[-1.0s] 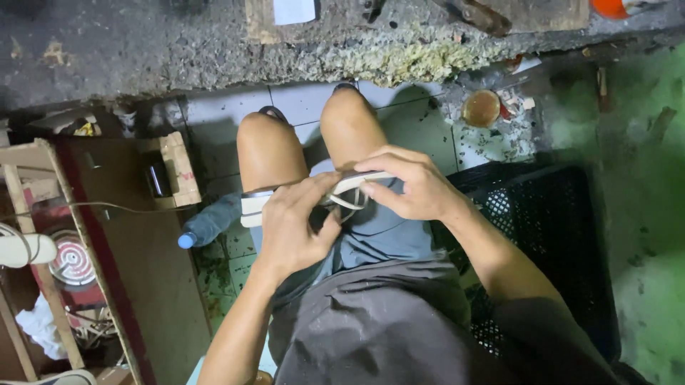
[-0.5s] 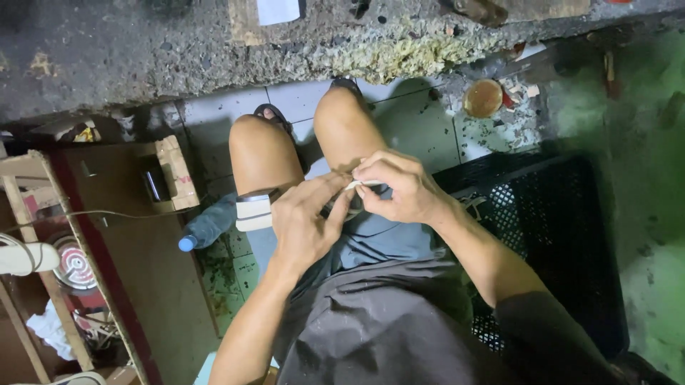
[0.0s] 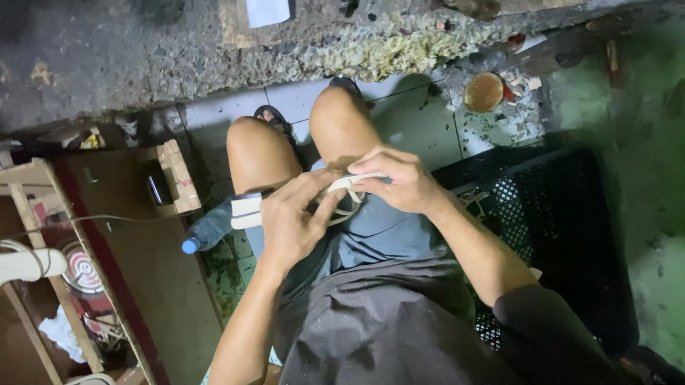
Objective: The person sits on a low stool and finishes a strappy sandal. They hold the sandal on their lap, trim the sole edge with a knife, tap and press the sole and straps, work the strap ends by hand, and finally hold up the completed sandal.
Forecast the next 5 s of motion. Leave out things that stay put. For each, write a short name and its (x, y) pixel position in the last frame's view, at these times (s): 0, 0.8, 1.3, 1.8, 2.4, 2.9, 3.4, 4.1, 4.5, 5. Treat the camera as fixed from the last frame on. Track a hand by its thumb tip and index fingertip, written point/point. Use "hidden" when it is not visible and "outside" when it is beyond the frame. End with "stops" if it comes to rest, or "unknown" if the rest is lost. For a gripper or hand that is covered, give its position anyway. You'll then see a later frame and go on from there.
cream strappy block-heel sandal: (312, 197) (347, 255) (336, 270) (315, 274) (263, 282) (303, 229) (336, 220) (285, 114) (287, 97) (316, 134)
left hand: (343, 188)/(342, 175) (345, 257)/(317, 201) (332, 275)/(296, 219) (311, 276)/(264, 223) (265, 287)/(247, 256) (266, 247)/(250, 234) (291, 235)/(292, 218) (311, 188)/(295, 146) (286, 134)/(305, 129) (302, 173)/(314, 190)
right hand: (354, 184)/(349, 170) (332, 264)/(327, 253) (323, 292)/(316, 267) (294, 289)/(292, 273) (239, 294)/(241, 279) (291, 218)/(268, 207) (377, 221)/(350, 195) (295, 154)/(303, 149) (296, 114)/(302, 140) (351, 124)/(359, 83)

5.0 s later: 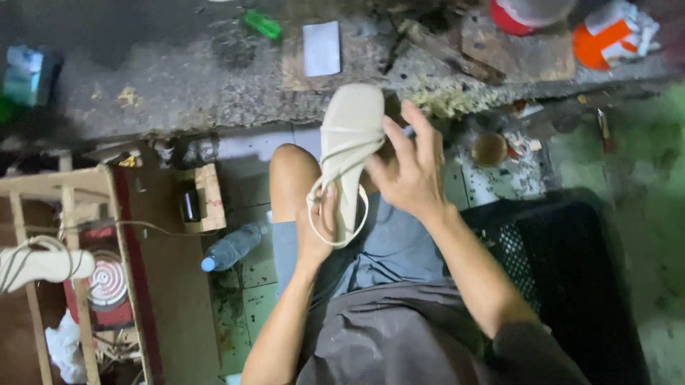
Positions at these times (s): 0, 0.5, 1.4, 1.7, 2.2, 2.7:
cream strappy block-heel sandal: (345, 160) (333, 198) (325, 205) (323, 217) (336, 207) (354, 223)
left hand: (329, 192)/(338, 210) (321, 212)/(313, 201) (230, 193)/(277, 188) (218, 196)/(269, 192) (232, 181)/(279, 186) (289, 174)/(287, 177)
right hand: (381, 147)/(392, 115) (370, 193)/(358, 166) (362, 199)/(359, 187) (365, 213)/(364, 194) (381, 198)/(379, 183) (480, 19)/outside

